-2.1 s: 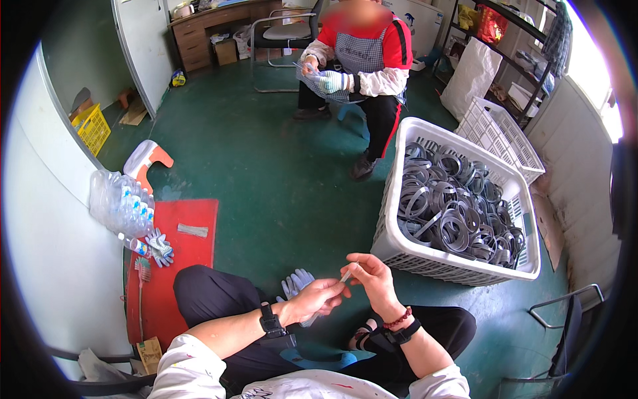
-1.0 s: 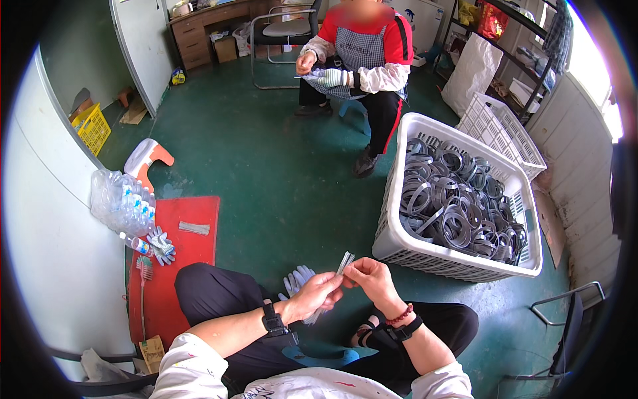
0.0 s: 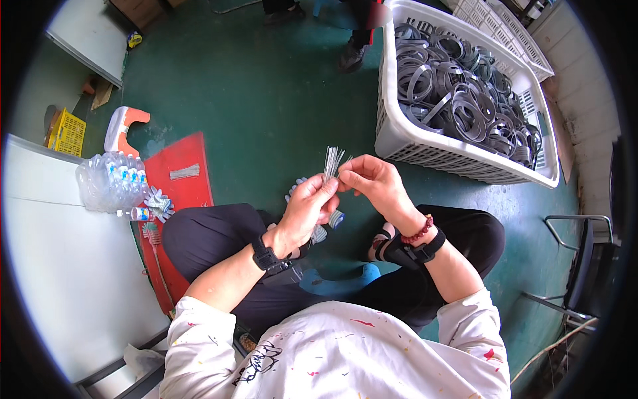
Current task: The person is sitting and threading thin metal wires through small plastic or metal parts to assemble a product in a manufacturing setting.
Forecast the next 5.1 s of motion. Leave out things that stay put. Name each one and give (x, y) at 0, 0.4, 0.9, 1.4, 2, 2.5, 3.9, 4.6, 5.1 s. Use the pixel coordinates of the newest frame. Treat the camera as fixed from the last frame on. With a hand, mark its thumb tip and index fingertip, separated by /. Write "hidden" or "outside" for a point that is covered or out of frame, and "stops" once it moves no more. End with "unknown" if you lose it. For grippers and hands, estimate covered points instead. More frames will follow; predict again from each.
bundle of thin silver wires: (327, 180) (326, 185) (325, 185) (314, 181) (326, 196) (319, 186) (317, 187) (312, 191) (320, 190)
single thin silver wire: hidden (342, 174) (366, 160) (336, 178) (353, 190) (348, 183) (358, 167) (346, 170) (348, 172)
left hand: (334, 181)/(342, 192) (333, 186)/(340, 196) (333, 185)/(339, 195) (328, 174)/(342, 184) (346, 201)/(344, 209) (337, 193)/(336, 203) (335, 189)/(346, 199) stops
right hand: (346, 174)/(343, 174) (354, 172)/(351, 159) (405, 131)/(400, 135) (349, 211)/(341, 204) (361, 166)/(359, 168) (365, 163)/(364, 167) (349, 182)/(345, 184) stops

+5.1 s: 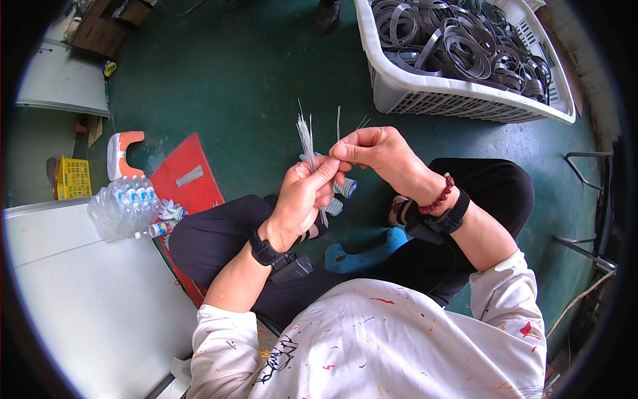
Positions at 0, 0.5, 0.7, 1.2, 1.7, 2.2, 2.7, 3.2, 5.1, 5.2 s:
bundle of thin silver wires: (312, 163) (307, 165) (314, 163) (305, 167) (320, 163) (307, 167) (306, 166) (299, 165) (314, 172) (312, 173)
single thin silver wire: (338, 136) (340, 136) (339, 134) (337, 137) (342, 143) (340, 147) (338, 144) (338, 138) (357, 163) (355, 160)
left hand: (331, 160)/(343, 168) (332, 163)/(338, 165) (332, 159)/(339, 163) (331, 163)/(334, 165) (334, 154)/(347, 162) (332, 160)/(342, 161) (328, 157)/(336, 161) (325, 155)/(332, 156) (337, 180)/(336, 183) (334, 179)/(334, 182)
right hand: (338, 148)/(337, 154) (339, 147)/(338, 150) (340, 146)/(338, 151) (339, 144)/(339, 146) (345, 135)/(342, 135) (345, 133)/(343, 134) (348, 128)/(345, 127) (355, 123)/(348, 117) (370, 85)/(366, 89) (381, 73)/(375, 77)

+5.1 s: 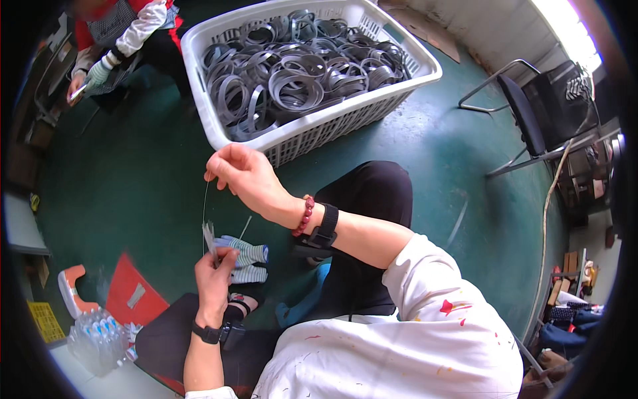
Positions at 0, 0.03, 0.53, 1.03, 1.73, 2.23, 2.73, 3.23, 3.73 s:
bundle of thin silver wires: (213, 252) (212, 253) (200, 245) (123, 255) (189, 330) (186, 311) (178, 320) (176, 321) (82, 281)
single thin silver wire: (244, 229) (241, 228) (215, 213) (107, 213) (179, 323) hidden hidden hidden hidden
single thin silver wire: (204, 204) (206, 200) (225, 250) (223, 243) hidden hidden hidden hidden (213, 255)
left hand: (234, 251)/(235, 253) (231, 251)/(233, 253) (213, 236)/(218, 237) (132, 239)/(135, 231) (184, 318)/(188, 320) (183, 304)/(185, 302) (181, 313)/(180, 311) (174, 312)/(177, 312) (75, 273)/(86, 264)
right hand: (211, 168)/(212, 172) (214, 155)/(214, 159) (211, 216)/(215, 217) (213, 196)/(213, 200) (234, 163)/(235, 165) (224, 180)/(227, 182) (228, 185)/(232, 188) (226, 188)/(230, 191) (181, 185)/(185, 189)

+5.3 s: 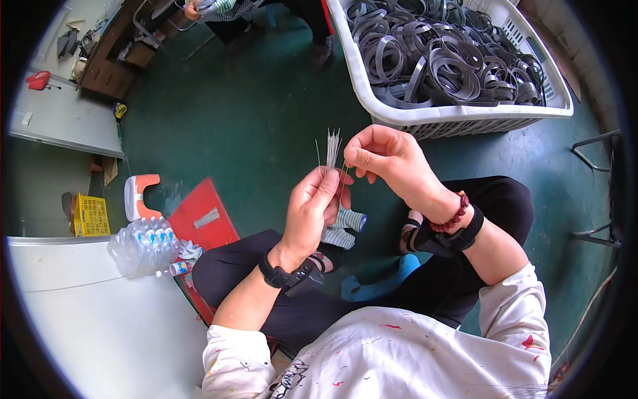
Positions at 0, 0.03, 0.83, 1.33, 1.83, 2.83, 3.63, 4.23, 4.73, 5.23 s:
bundle of thin silver wires: (329, 174) (329, 174) (326, 171) (331, 167) (332, 172) (303, 172) stops
single thin silver wire: (343, 186) (343, 186) (341, 161) (344, 167) (362, 147) (335, 153) (336, 155) (332, 158) (324, 161) (321, 161)
left hand: (331, 170)/(346, 181) (331, 171)/(346, 183) (335, 171)/(346, 182) (339, 172)/(348, 187) (341, 176)/(349, 190) (312, 164)/(331, 171) (315, 165)/(331, 173) (317, 165)/(336, 173) (321, 168)/(334, 177) (320, 167)/(331, 178)
right hand: (349, 152)/(352, 154) (349, 153)/(352, 155) (344, 161)/(343, 141) (351, 148)/(349, 148) (400, 87)/(396, 94) (351, 195)/(337, 187) (344, 196)/(341, 191) (350, 203)/(334, 194) (345, 226)/(327, 218) (346, 226)/(329, 220)

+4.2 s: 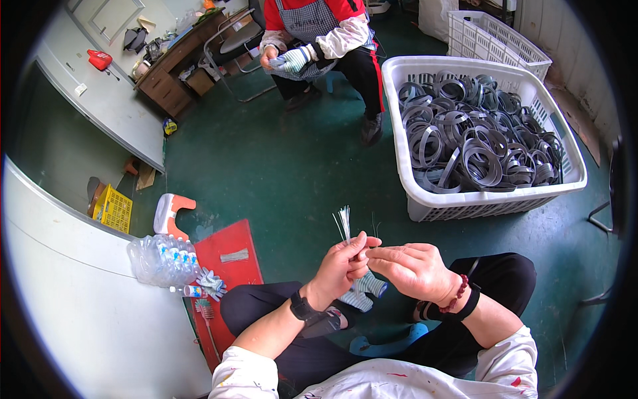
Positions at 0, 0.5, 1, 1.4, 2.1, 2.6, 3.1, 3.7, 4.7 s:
left hand: (360, 235)/(374, 243) (363, 238)/(371, 247) (362, 237)/(369, 247) (361, 235)/(368, 244) (363, 238)/(369, 245) (365, 240)/(370, 248) (365, 241)/(371, 247) (367, 242)/(371, 249) (370, 246)/(375, 250)
right hand: (383, 269)/(374, 259) (376, 287)/(364, 277) (376, 287)/(365, 279) (376, 289)/(364, 281) (376, 288)/(365, 280) (376, 286)/(364, 279) (377, 286)/(363, 279) (377, 285)/(362, 277) (380, 260)/(377, 255)

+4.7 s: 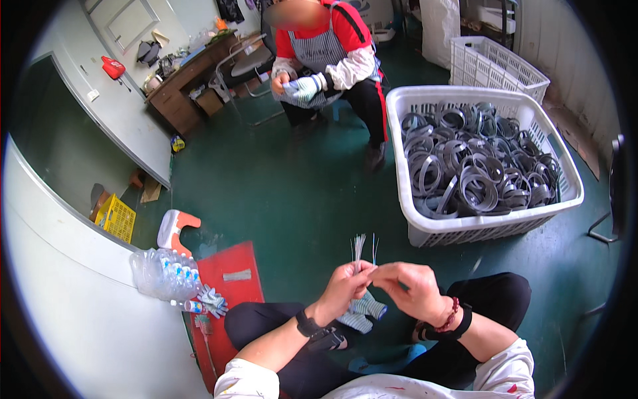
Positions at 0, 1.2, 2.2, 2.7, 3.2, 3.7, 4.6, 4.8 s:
bundle of thin silver wires: (357, 262) (362, 279) (352, 270) (357, 273) (350, 269) (355, 269) (357, 273) (356, 276)
single thin silver wire: (375, 252) (384, 271) (383, 260) (387, 253) (381, 252) (388, 259) (387, 250) (387, 251)
left hand: (371, 269)/(376, 273) (378, 282)/(376, 289) (372, 272)/(369, 279) (376, 275)/(372, 282) (367, 272)/(365, 278) (373, 273)/(371, 281) (374, 272)/(381, 283) (376, 273)/(382, 280)
right hand: (380, 281)/(378, 276) (393, 253)/(386, 244) (402, 240)/(395, 239) (384, 258)/(380, 262) (403, 240)/(393, 240) (404, 237)/(396, 238) (383, 264)/(383, 268) (382, 264)/(383, 270)

